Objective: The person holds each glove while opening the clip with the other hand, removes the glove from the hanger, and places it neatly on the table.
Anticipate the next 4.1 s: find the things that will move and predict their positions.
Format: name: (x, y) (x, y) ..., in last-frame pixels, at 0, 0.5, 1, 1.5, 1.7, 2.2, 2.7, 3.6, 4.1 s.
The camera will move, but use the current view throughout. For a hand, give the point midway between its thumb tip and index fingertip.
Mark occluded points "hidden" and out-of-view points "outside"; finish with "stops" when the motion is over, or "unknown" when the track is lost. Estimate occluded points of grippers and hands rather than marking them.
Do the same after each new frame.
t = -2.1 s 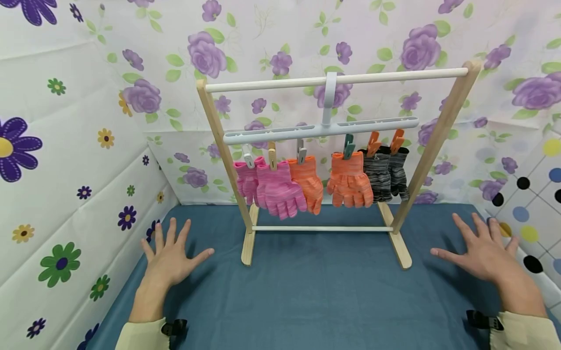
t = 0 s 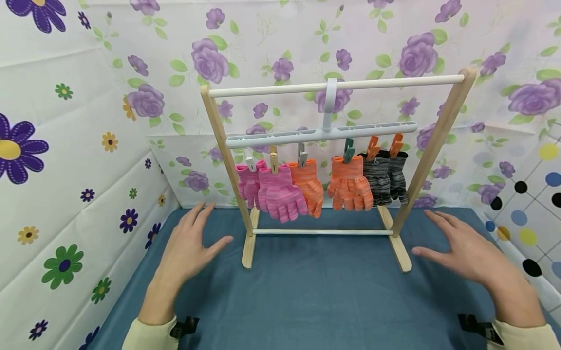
pink knit glove: (249, 185) (249, 185) (249, 185) (249, 185) (249, 185) (250, 187) (250, 190) (247, 197) (249, 201)
left hand: (222, 219) (225, 211) (236, 196) (240, 182) (241, 180) (245, 180) (243, 181) (241, 184) (244, 186)
right hand: (412, 228) (400, 229) (389, 229) unknown

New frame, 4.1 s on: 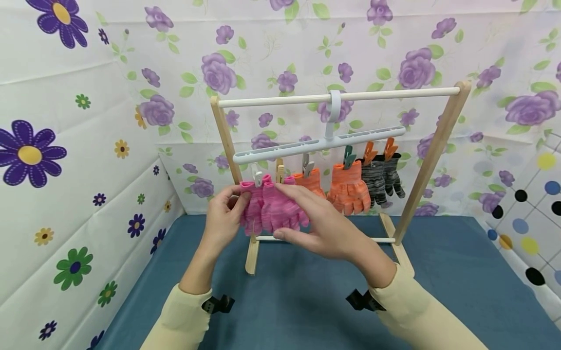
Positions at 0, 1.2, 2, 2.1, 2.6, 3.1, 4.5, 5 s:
pink knit glove: (253, 206) (254, 213) (254, 214) (254, 214) (253, 216) (252, 218) (230, 225) (223, 228)
white clip: (258, 178) (258, 180) (253, 182) (253, 182) (253, 182) (253, 182) (248, 179) (245, 179)
left hand: (249, 191) (250, 197) (246, 197) (246, 197) (245, 198) (243, 200) (221, 208) (215, 211)
right hand: (273, 208) (254, 169) (251, 172) (251, 172) (253, 171) (254, 171) (249, 173) (248, 170)

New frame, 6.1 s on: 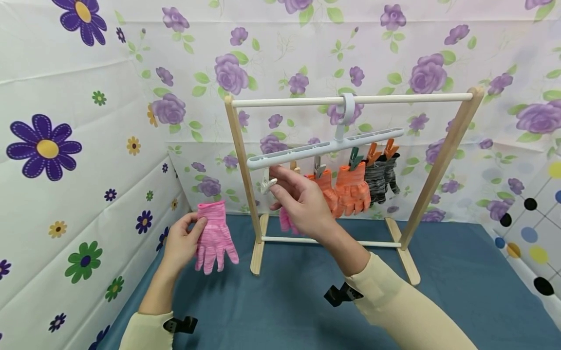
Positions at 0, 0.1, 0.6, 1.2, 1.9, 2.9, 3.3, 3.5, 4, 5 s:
pink knit glove: (214, 236) (215, 237) (216, 238) (218, 242) (213, 246) (207, 255) (208, 251) (210, 248) (217, 244) (219, 246)
left hand: (206, 217) (206, 217) (203, 218) (198, 221) (192, 223) (193, 236) (194, 233) (197, 231) stops
right hand: (268, 177) (268, 178) (272, 178) (281, 188) (301, 204) (333, 232) (341, 237) (343, 240) (347, 243) (353, 244)

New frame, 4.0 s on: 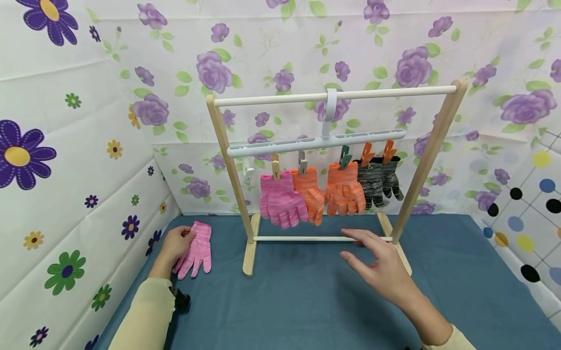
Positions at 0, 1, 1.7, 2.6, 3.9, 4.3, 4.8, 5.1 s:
pink knit glove: (197, 250) (200, 252) (188, 258) stops
pink knit glove: (281, 199) (281, 199) (281, 199) (281, 199) (281, 199) (280, 203) (281, 211) (282, 213)
left hand: (193, 229) (191, 232) (193, 224) (224, 204) (264, 189) (265, 188) (266, 191) (267, 192)
right hand: (337, 241) (342, 242) (344, 239) (337, 231) (309, 206) (294, 192) (281, 176) (275, 170)

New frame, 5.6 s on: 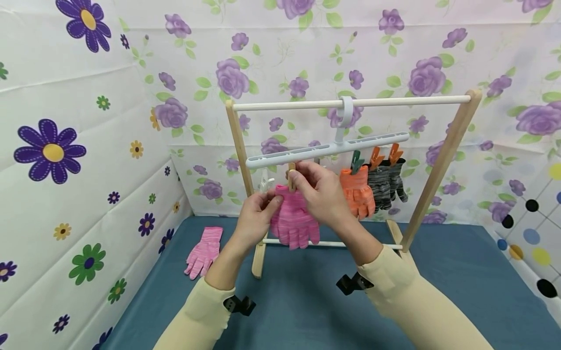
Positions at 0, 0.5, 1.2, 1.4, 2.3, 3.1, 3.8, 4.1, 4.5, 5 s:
pink knit glove: (295, 218) (295, 218) (293, 220) (292, 222) (280, 228) (266, 230) (256, 230) (251, 232) (243, 234) (233, 238)
left hand: (280, 197) (280, 198) (279, 200) (279, 201) (267, 209) (253, 213) (243, 213) (239, 213) (231, 212) (225, 215)
right hand: (286, 171) (286, 171) (286, 171) (286, 171) (285, 170) (288, 170) (297, 184) (304, 195) (321, 210) (334, 228)

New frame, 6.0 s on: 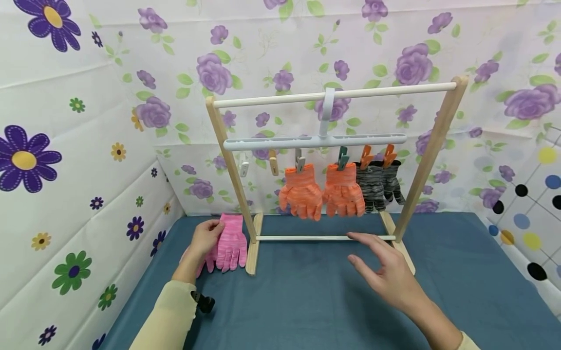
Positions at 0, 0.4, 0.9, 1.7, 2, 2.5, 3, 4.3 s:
left hand: (222, 221) (225, 223) (227, 225) (226, 226) (225, 223) (220, 219) (218, 214) (254, 205)
right hand: (343, 243) (346, 245) (347, 246) (349, 243) (351, 241) (354, 237) (357, 233) (354, 210)

